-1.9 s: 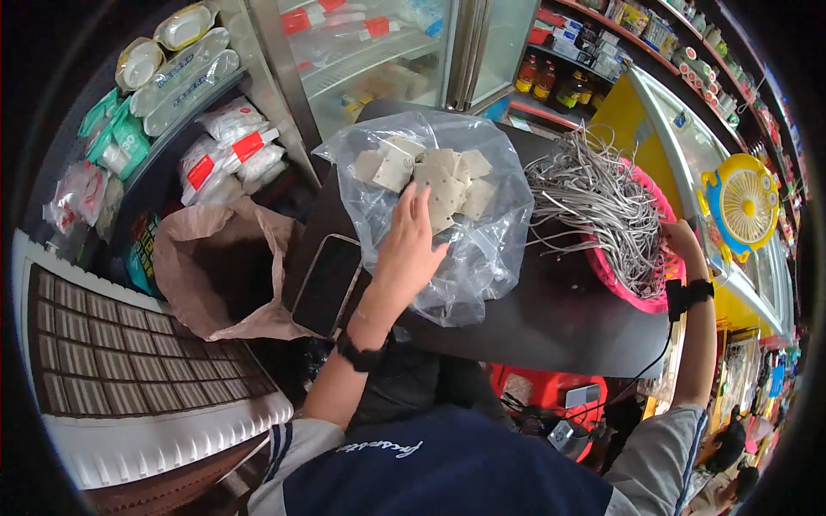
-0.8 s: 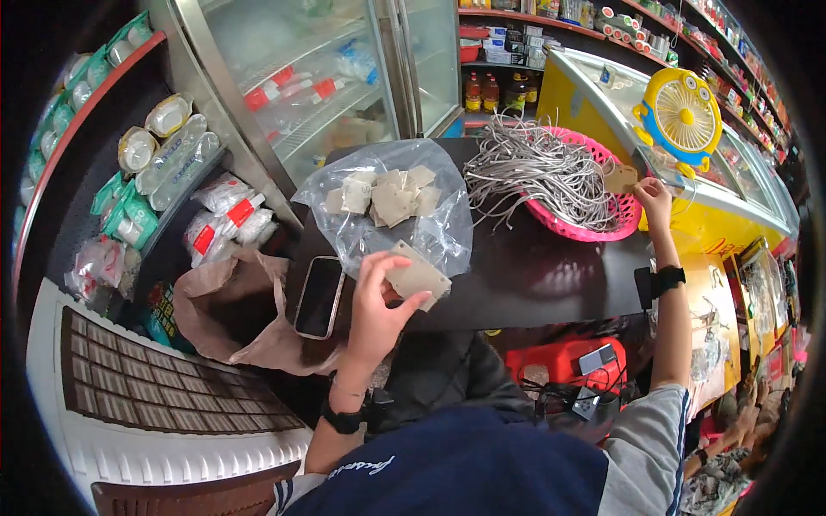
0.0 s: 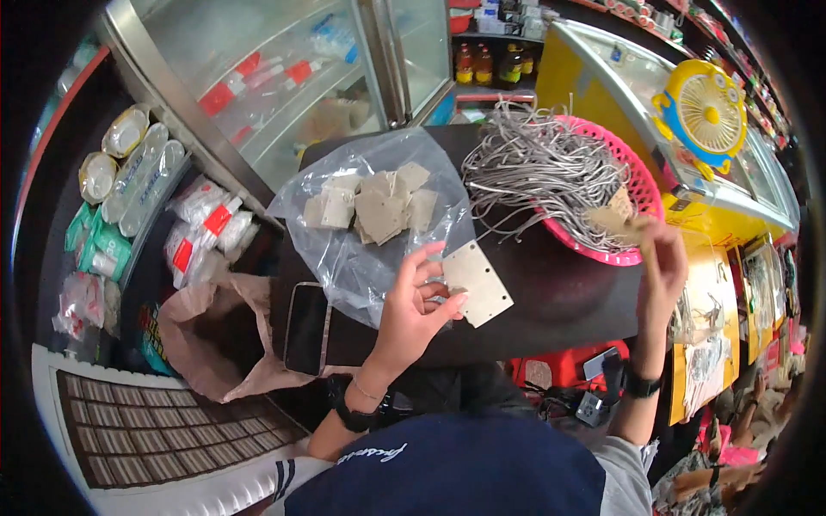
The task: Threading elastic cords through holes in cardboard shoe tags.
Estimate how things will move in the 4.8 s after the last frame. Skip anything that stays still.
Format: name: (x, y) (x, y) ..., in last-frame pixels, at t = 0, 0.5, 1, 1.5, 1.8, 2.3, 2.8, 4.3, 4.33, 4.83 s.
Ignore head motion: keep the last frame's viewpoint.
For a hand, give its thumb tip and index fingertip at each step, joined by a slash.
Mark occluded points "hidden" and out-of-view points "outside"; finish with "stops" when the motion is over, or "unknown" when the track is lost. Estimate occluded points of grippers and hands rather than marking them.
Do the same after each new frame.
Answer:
plain grey cardboard tag: (475, 284) (445, 290) (446, 307) (448, 313) (434, 312) hidden hidden (486, 325) (487, 326) (472, 325)
brown printed cardboard tag: (612, 226) (484, 279) (505, 323) (477, 342) (469, 333) (452, 303) (453, 305) (463, 303) (464, 303) (457, 299)
left hand: (465, 298)/(447, 253) (456, 316)/(427, 248) (461, 344)/(438, 267) (448, 365)/(469, 296) (461, 358)/(475, 288) (464, 343)/(440, 266) (460, 346)/(444, 269) (447, 309)/(442, 287) (445, 311)/(440, 295) (452, 320)/(459, 301)
right hand: (639, 242)/(643, 231) (514, 310)/(519, 291) (522, 304)/(523, 301) (492, 327)/(478, 321) (488, 334)/(459, 312) (482, 343)/(474, 304) (484, 346)/(471, 308) (626, 204)/(627, 192) (628, 197)/(628, 185) (556, 241)/(549, 228)

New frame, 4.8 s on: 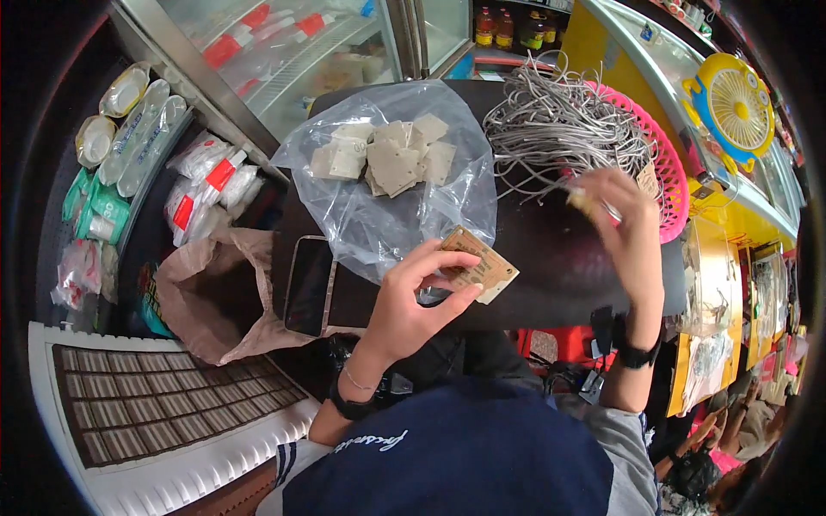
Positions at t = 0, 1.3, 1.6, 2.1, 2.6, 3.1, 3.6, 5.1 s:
plain grey cardboard tag: (490, 292) (468, 330) (476, 315) (456, 307) (461, 315) (466, 317) (475, 321) hidden
brown printed cardboard tag: (475, 262) (453, 290) (459, 276) (429, 259) (436, 265) (440, 267) (447, 271) (436, 245)
grey elastic cord: (549, 184) (503, 280) (516, 258) (498, 259) (498, 263) (495, 258) (494, 265) (478, 316)
left hand: (468, 284)/(476, 264) (449, 304)/(450, 287) (464, 304)/(470, 289) (445, 287)/(437, 258) (452, 295)/(445, 262) (458, 300)/(454, 265) (465, 301)/(459, 269) (465, 273)/(451, 249)
right hand: (586, 207)/(579, 193) (564, 300)/(569, 276) (498, 309)/(497, 287) (501, 296)/(492, 275) (498, 310)/(495, 292) (492, 309)/(491, 291) (494, 309)/(484, 301) (494, 285)/(489, 268)

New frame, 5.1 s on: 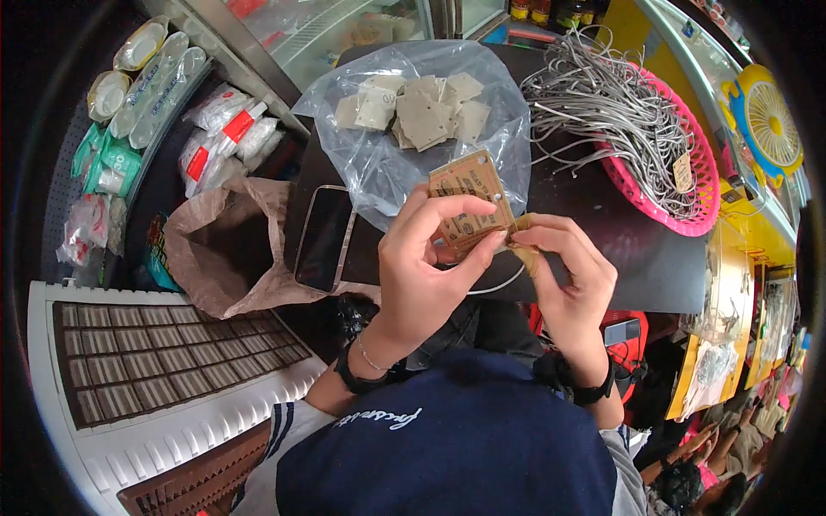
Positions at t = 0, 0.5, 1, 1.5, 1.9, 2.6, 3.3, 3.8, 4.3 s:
plain grey cardboard tag: hidden hidden hidden hidden hidden hidden (470, 253) (474, 273) (510, 216)
brown printed cardboard tag: (469, 200) (408, 180) (469, 225) (261, 170) (223, 183) (218, 185) (433, 191) (460, 211) (477, 245)
grey elastic cord: (506, 283) (526, 328) (509, 267) (433, 234) (397, 237) (386, 239) (494, 247) (502, 252) (593, 269)
left hand: (497, 233)/(486, 206) (442, 207)/(427, 181) (482, 255)/(488, 241) (292, 178)/(271, 157) (240, 175)/(223, 166) (251, 179)/(221, 169) (466, 240)/(457, 216) (484, 271)/(469, 201) (489, 297)/(485, 202)
right hand: (525, 252)/(523, 231) (648, 449)/(631, 456) (494, 289)/(507, 254) (547, 281)/(533, 317) (537, 299)/(528, 327) (552, 314)/(542, 321) (519, 259)/(518, 237) (522, 271)/(527, 260) (759, 288)/(737, 226)

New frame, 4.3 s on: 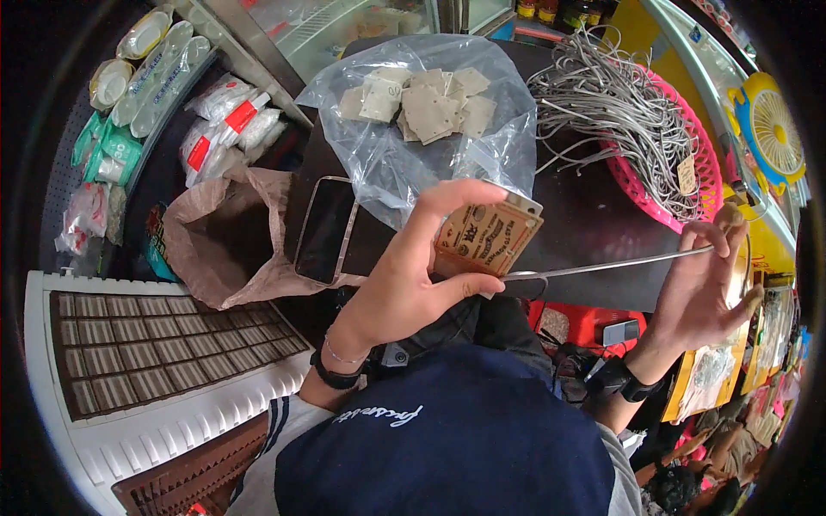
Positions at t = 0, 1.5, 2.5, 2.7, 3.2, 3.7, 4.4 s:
plain grey cardboard tag: (519, 209) (516, 209) (531, 214) (533, 213) (542, 219) (536, 205) (520, 203)
brown printed cardboard tag: (485, 237) (486, 246) (494, 251) (496, 251) (503, 253) (498, 243) (504, 242)
grey elastic cord: (600, 266) (540, 283) (548, 307) (549, 308) (554, 312) (557, 305) (578, 235)
left hand: (495, 290)/(495, 194) (502, 307)/(466, 199) (515, 321)/(477, 199) (515, 323)/(475, 194) (518, 322)/(486, 200) (517, 308)/(482, 184) (504, 285)/(509, 204)
right hand: (761, 293)/(741, 230) (577, 273)/(582, 256) (544, 264)/(548, 245) (541, 265)/(546, 247) (540, 267)/(530, 260) (558, 256)/(556, 232) (668, 227)/(657, 194)

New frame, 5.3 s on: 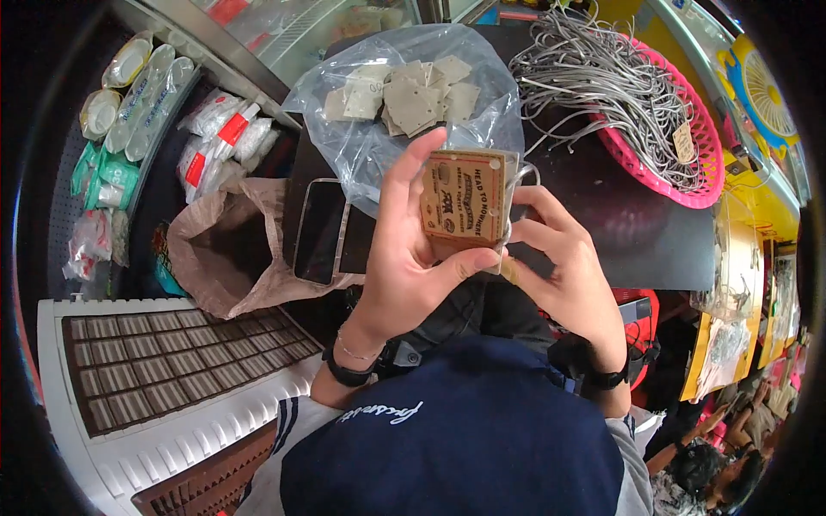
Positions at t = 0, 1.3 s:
plain grey cardboard tag: (508, 193) (426, 214)
brown printed cardboard tag: (465, 203) (387, 166)
grey elastic cord: (527, 174) (560, 205)
left hand: (499, 254)/(422, 130) (431, 208)/(367, 126)
right hand: (501, 261)/(502, 234) (716, 256)/(691, 247)

